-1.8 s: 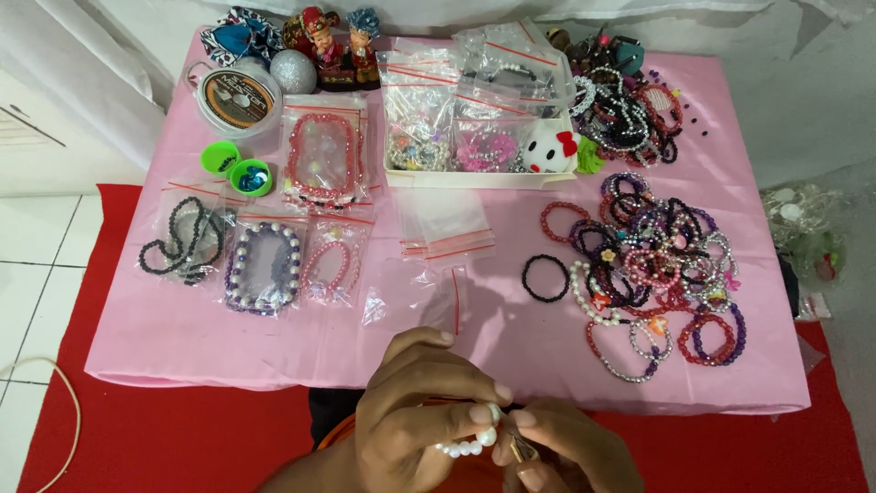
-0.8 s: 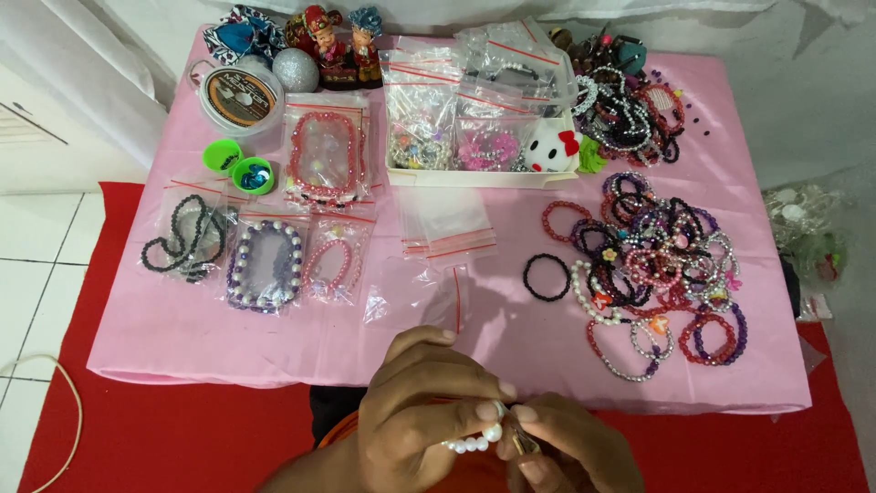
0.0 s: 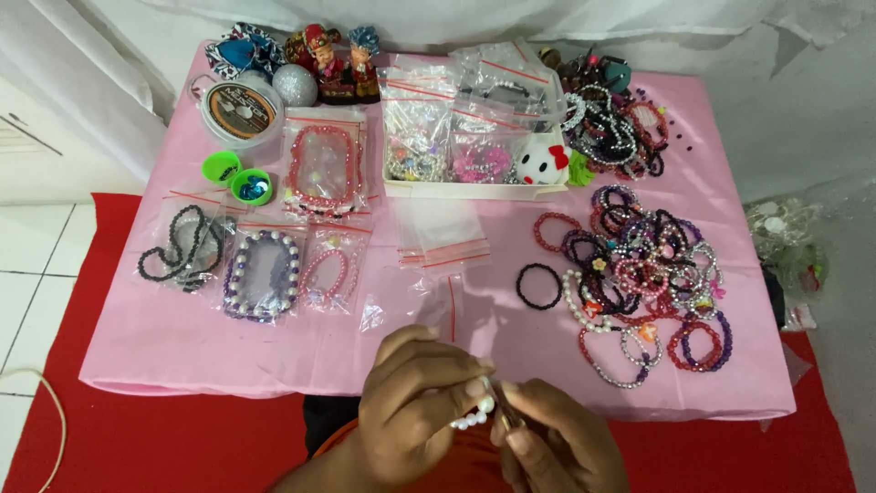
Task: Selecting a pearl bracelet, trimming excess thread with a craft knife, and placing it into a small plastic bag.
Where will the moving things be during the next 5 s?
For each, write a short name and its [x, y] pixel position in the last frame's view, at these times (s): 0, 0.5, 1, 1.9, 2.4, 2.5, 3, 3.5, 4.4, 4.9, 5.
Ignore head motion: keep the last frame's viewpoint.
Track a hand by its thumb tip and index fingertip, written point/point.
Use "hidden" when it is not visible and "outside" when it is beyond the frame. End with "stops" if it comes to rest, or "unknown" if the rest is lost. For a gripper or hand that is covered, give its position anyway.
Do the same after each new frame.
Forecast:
white pearl bracelet: [475, 412] [468, 388] [472, 388] [477, 401] [476, 411] [487, 404] [503, 389] [497, 390] [502, 384] [505, 387] [497, 398]
craft knife with cream handle: [508, 412] [561, 334] [540, 322] stops
left hand: [480, 386]/[480, 387] [479, 389]/[466, 366] [479, 389]/[469, 373] [475, 396]/[485, 385] [489, 401]/[495, 385] [496, 443]/[497, 384] [498, 402]/[498, 385] [498, 401]/[495, 385] [500, 397]/[493, 383] [489, 395]/[501, 378] [493, 398]/[501, 378]
right hand: [517, 439]/[507, 388] [510, 313]/[510, 297] [532, 415]/[531, 378] [510, 408]/[510, 383] [509, 404]/[511, 392] [515, 399]/[517, 385] [514, 399]/[515, 385] [511, 398]/[515, 385] [513, 393]/[514, 382] stops

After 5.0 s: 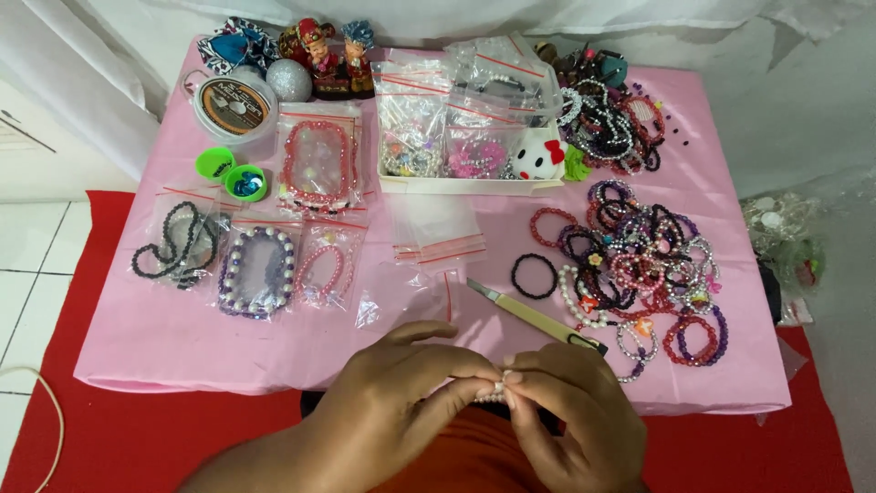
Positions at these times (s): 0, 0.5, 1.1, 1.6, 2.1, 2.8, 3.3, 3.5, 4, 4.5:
white pearl bracelet: [493, 393] [494, 395] [494, 384] [499, 390] [498, 390] [489, 397] [492, 383] [490, 382] [495, 375] [483, 378]
left hand: [489, 393]/[497, 372] [492, 386]/[489, 376] [490, 394]/[486, 373] [477, 397]/[480, 393] [477, 398]/[481, 395] [480, 392]/[488, 373] [480, 384]/[479, 377] [478, 379]/[474, 376] [474, 374]/[474, 374] [492, 388]/[482, 365]

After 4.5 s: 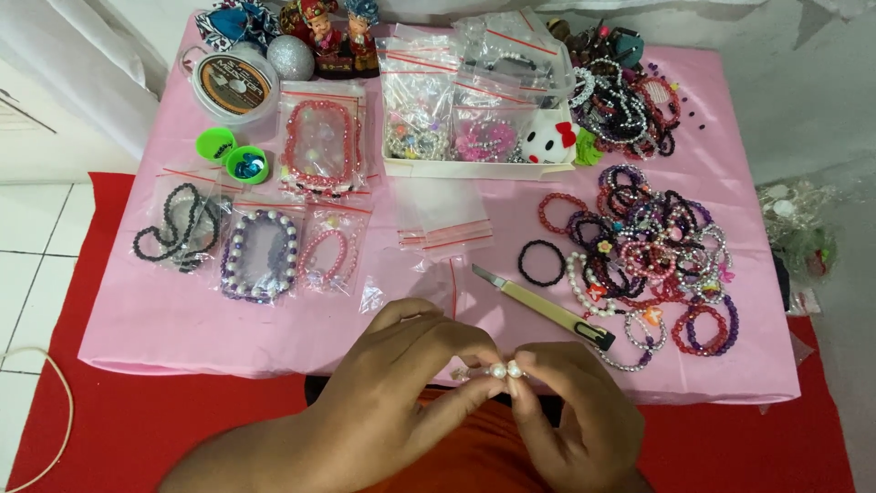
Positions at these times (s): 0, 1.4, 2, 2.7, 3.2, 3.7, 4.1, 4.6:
white pearl bracelet: [493, 371] [471, 323] [534, 334] [546, 299] [571, 293] [515, 283] [510, 277] [517, 297]
small clear zip bag: [416, 278] [416, 278] [416, 278] [411, 317] [458, 336] [466, 337] [469, 329] [484, 352]
left hand: [502, 382]/[492, 359] [425, 298]/[433, 284] [440, 351]/[445, 319] [420, 338]/[433, 284] [469, 331]/[459, 326] [482, 323]/[481, 302] [456, 302]/[467, 314] [492, 318]/[515, 312]
right hand: [518, 383]/[523, 358] [526, 312]/[515, 321] [552, 347]/[544, 343] [555, 299]/[550, 290] [648, 277]/[639, 238] [550, 272]/[549, 263] [573, 246]/[545, 208] [515, 270]/[506, 259]

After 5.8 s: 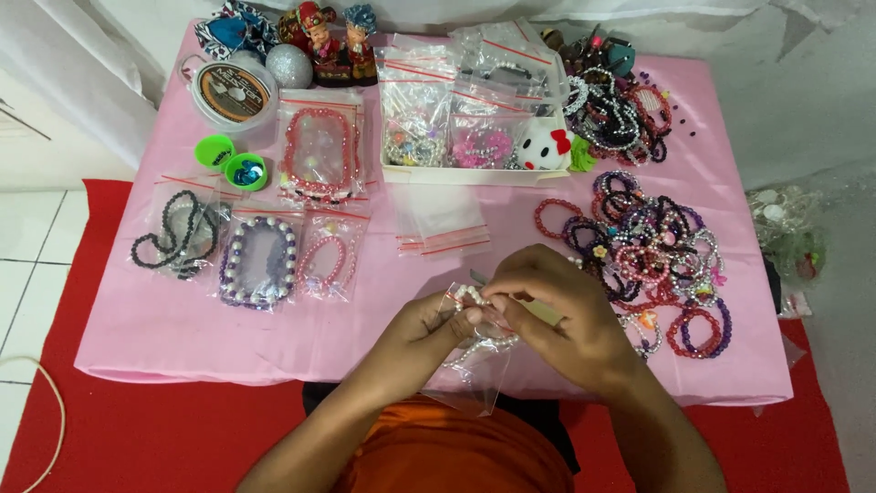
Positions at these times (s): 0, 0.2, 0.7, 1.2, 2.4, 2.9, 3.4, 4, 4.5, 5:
white pearl bracelet: [474, 326] [480, 319] [503, 315] [478, 326] [440, 342] [475, 329] [446, 363] [438, 377] [430, 390] [423, 373]
small clear zip bag: [468, 359] [468, 360] [472, 353] [473, 336] [450, 333] [476, 323] [442, 360] [445, 391] [425, 390] [418, 366]
left hand: [480, 314]/[498, 317] [473, 310]/[490, 318] [470, 311]/[501, 315] [454, 283]/[491, 276] [446, 364]/[438, 306] [441, 361]/[446, 302] [429, 339]/[430, 331] [429, 367]/[441, 381] [359, 362]/[398, 363] [354, 345]/[365, 341]
right hand: [499, 298]/[485, 292] [493, 312]/[486, 290] [528, 281]/[514, 270] [509, 287]/[497, 268] [481, 336]/[481, 336] [522, 314]/[515, 323] [481, 352]/[489, 354] [460, 391]/[460, 390] [452, 407]/[458, 408] [424, 395]/[433, 325]

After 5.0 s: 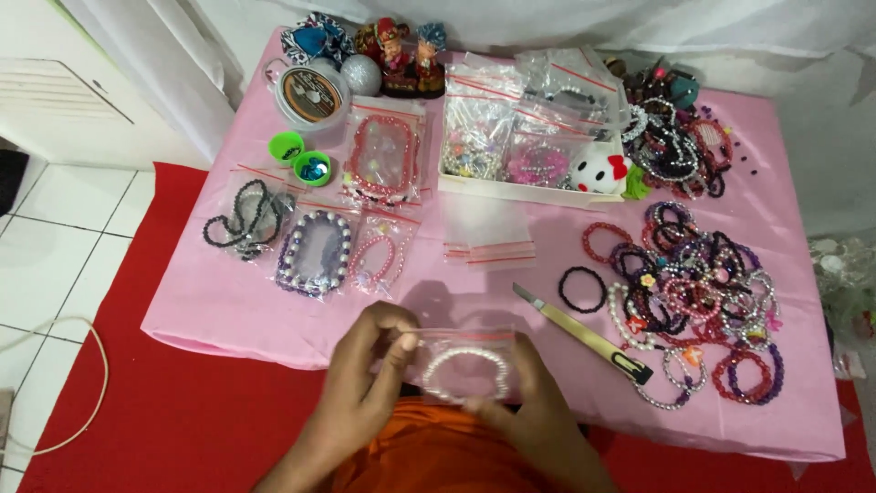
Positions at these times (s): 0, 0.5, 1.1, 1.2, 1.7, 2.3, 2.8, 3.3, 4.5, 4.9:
white pearl bracelet: [465, 374] [438, 319] [469, 342] [470, 342] [518, 358] [531, 357] [616, 115] [474, 101] [478, 94] [474, 104]
small clear zip bag: [464, 366] [430, 305] [467, 334] [473, 335] [515, 355] [532, 348] [627, 104] [475, 93] [477, 84] [475, 92]
bunch of bagged bead bracelets: [478, 133] [478, 133] [478, 133] [478, 133] [478, 133] [479, 137] [467, 167] [466, 164] [465, 142] [462, 145]
left hand: [408, 337]/[416, 335] [366, 277]/[370, 276] [448, 337]/[453, 327] [449, 333]/[458, 326] [496, 365]/[523, 345] [472, 105]/[467, 100] [442, 181]/[460, 177] [441, 186]/[460, 182] [452, 115]/[467, 112] [436, 121]/[453, 112]
right hand: [462, 397]/[475, 331] [526, 356]/[516, 358] [483, 365]/[483, 371] [484, 369]/[481, 368] [541, 348]/[534, 335] [558, 347]/[544, 344] [626, 135]/[643, 121] [482, 104]/[480, 89] [499, 109]/[491, 98] [507, 117]/[499, 107]

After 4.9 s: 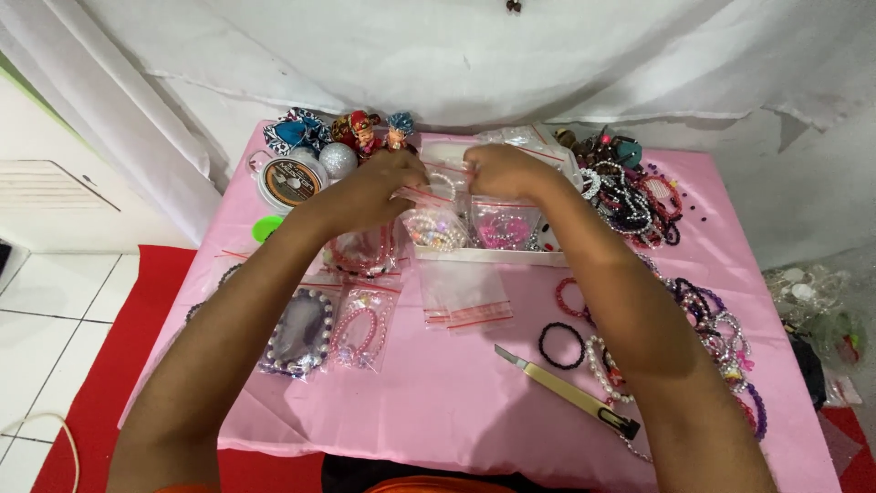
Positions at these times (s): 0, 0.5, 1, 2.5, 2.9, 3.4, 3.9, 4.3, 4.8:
bunch of bagged bead bracelets: [435, 223] [435, 220] [449, 208] [449, 211] stops
left hand: [410, 204]/[425, 194] [418, 200]/[443, 177] [441, 181]/[456, 162] [433, 198]/[421, 172] [452, 138]/[478, 133] [406, 155]/[405, 169] [450, 318]/[445, 309] [409, 375]/[415, 363] [404, 372]/[410, 365]
right hand: [475, 193]/[468, 183] [461, 212]/[450, 204] [483, 142]/[478, 142] [538, 416]/[526, 414] [534, 413]/[523, 409] [534, 413]/[526, 406] [520, 405]/[514, 386] [470, 333]/[468, 316] [476, 328]/[474, 324]

